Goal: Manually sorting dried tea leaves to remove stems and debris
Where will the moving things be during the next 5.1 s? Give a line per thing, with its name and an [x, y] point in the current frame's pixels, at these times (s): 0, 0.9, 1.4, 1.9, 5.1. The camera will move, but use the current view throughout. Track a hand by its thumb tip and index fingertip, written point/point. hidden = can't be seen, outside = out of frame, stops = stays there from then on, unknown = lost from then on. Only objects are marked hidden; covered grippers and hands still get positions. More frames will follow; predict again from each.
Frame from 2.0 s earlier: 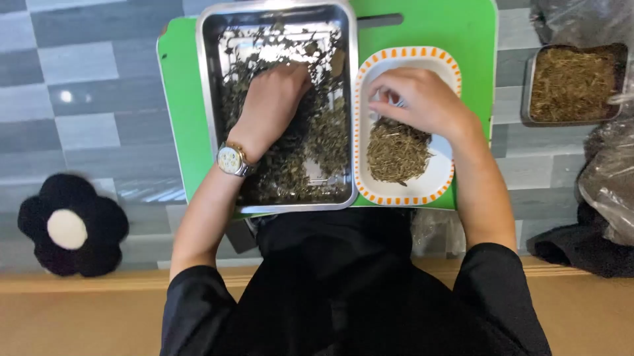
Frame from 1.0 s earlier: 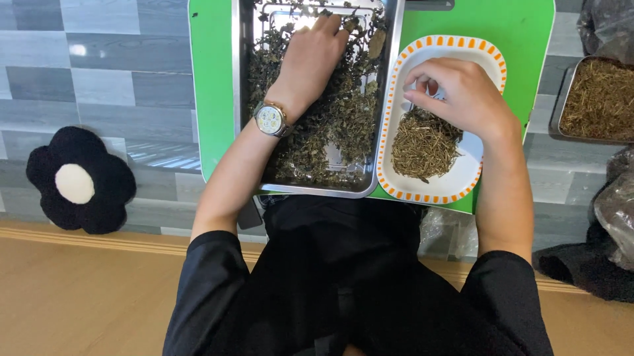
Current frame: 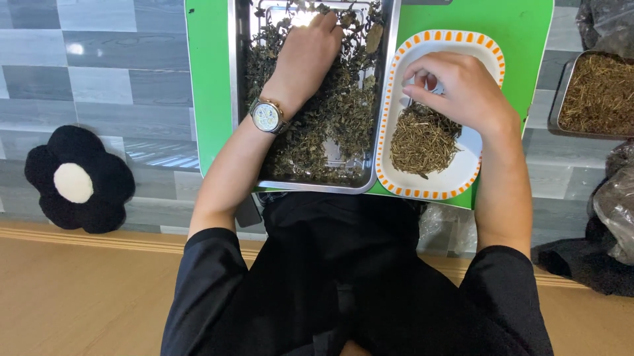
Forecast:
pile of dried tea leaves: [319, 104] [322, 106] [303, 84] [303, 84] [331, 25]
left hand: [316, 51]/[325, 50] [333, 51]/[353, 40] [408, 68]/[420, 64] [392, 71]/[419, 59] [310, 44]/[335, 27]
right hand: [408, 90]/[409, 82] [409, 89]/[410, 83] [419, 66]/[427, 68] [415, 72]/[424, 78] outside

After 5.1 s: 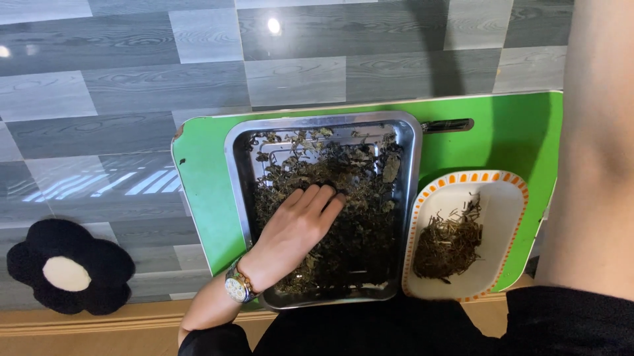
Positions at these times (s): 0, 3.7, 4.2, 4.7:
pile of dried tea leaves: [339, 216] [337, 219] [335, 223] [382, 317]
left hand: [314, 212]/[340, 202] [331, 218]/[335, 210] [327, 214]/[335, 207] [342, 220]/[343, 208]

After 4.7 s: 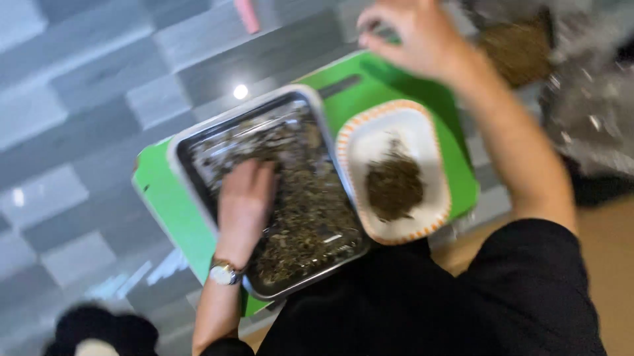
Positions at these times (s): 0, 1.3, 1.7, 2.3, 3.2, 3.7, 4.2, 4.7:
pile of dried tea leaves: [279, 203] [479, 266] [479, 266] [293, 273] [272, 274] [273, 277] [288, 279] [293, 246]
right hand: [364, 33]/[364, 32] [465, 134]/[482, 92] [453, 135]/[480, 87] [431, 132]/[439, 115] [263, 153]/[274, 168] [300, 179]/[298, 191] [384, 214]/[384, 216] [386, 216]/[387, 215]

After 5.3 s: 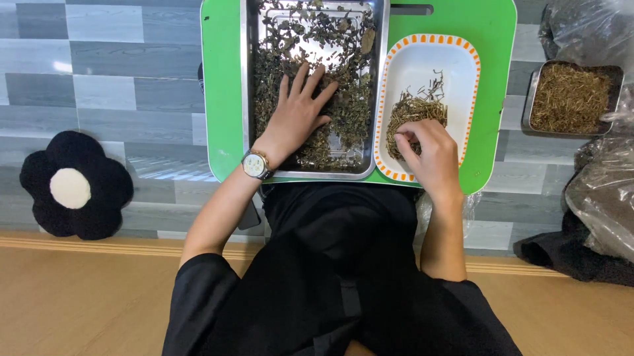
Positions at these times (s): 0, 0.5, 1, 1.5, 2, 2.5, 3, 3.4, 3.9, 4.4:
pile of dried tea leaves: [315, 99] [315, 103] [316, 100] [316, 102] [313, 100] [316, 103] [320, 105] [320, 106] [321, 112] [326, 106]
left hand: [328, 116]/[336, 82] [324, 89]/[320, 75] [293, 76]/[303, 56] [305, 92]/[323, 79] [320, 149]/[323, 112] [315, 84]/[321, 72] [319, 60]/[322, 59] [317, 59]/[324, 59] [322, 67]/[330, 57] [324, 84]/[326, 87]

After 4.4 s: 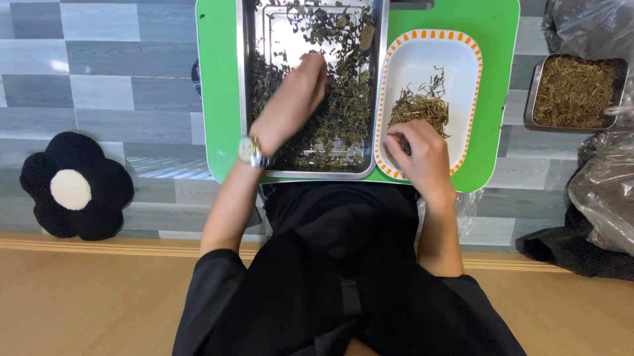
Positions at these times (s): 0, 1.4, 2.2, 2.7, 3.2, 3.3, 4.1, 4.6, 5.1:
pile of dried tea leaves: [325, 105] [309, 94] [311, 93] [315, 95] [310, 96] [311, 96] [308, 96] [308, 88] [306, 95]
left hand: [324, 82]/[325, 85] [333, 142]/[345, 134] [360, 151]/[349, 125] [309, 103]/[320, 88] [316, 110]/[342, 96] [309, 105]/[335, 92] [341, 93]/[356, 84] [338, 97]/[350, 91] [327, 161]/[327, 154]
right hand: [389, 136]/[389, 135] [336, 142]/[346, 141] [380, 137]/[381, 140] [419, 130]/[420, 127] [402, 132]/[402, 130] [402, 132]/[403, 129] [400, 132]/[400, 129] [396, 133]/[398, 129] [324, 157]/[330, 156]

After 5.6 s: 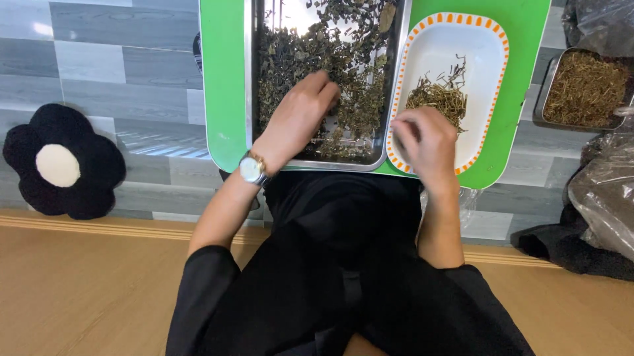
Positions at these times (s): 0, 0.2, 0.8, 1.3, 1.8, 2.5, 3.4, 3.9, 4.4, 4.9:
pile of dried tea leaves: [323, 77] [321, 79] [321, 73] [316, 72] [316, 72] [316, 72] [316, 76] [307, 74] [320, 74] [324, 74]
left hand: [332, 101]/[331, 103] [327, 91]/[339, 87] [335, 88]/[346, 82] [340, 120]/[350, 124] [343, 119]/[348, 123] [336, 102]/[336, 96] [324, 143]/[313, 109] [300, 135]/[299, 106] [288, 89]/[317, 49] [304, 70]/[314, 55]
right hand: [391, 119]/[397, 120] [422, 113]/[425, 116] [411, 116]/[415, 116] [346, 121]/[354, 120] [348, 117]/[350, 119] [424, 97]/[424, 98] [346, 128]/[346, 101] [335, 124]/[336, 99] [339, 130]/[339, 110] [359, 110]/[366, 96]

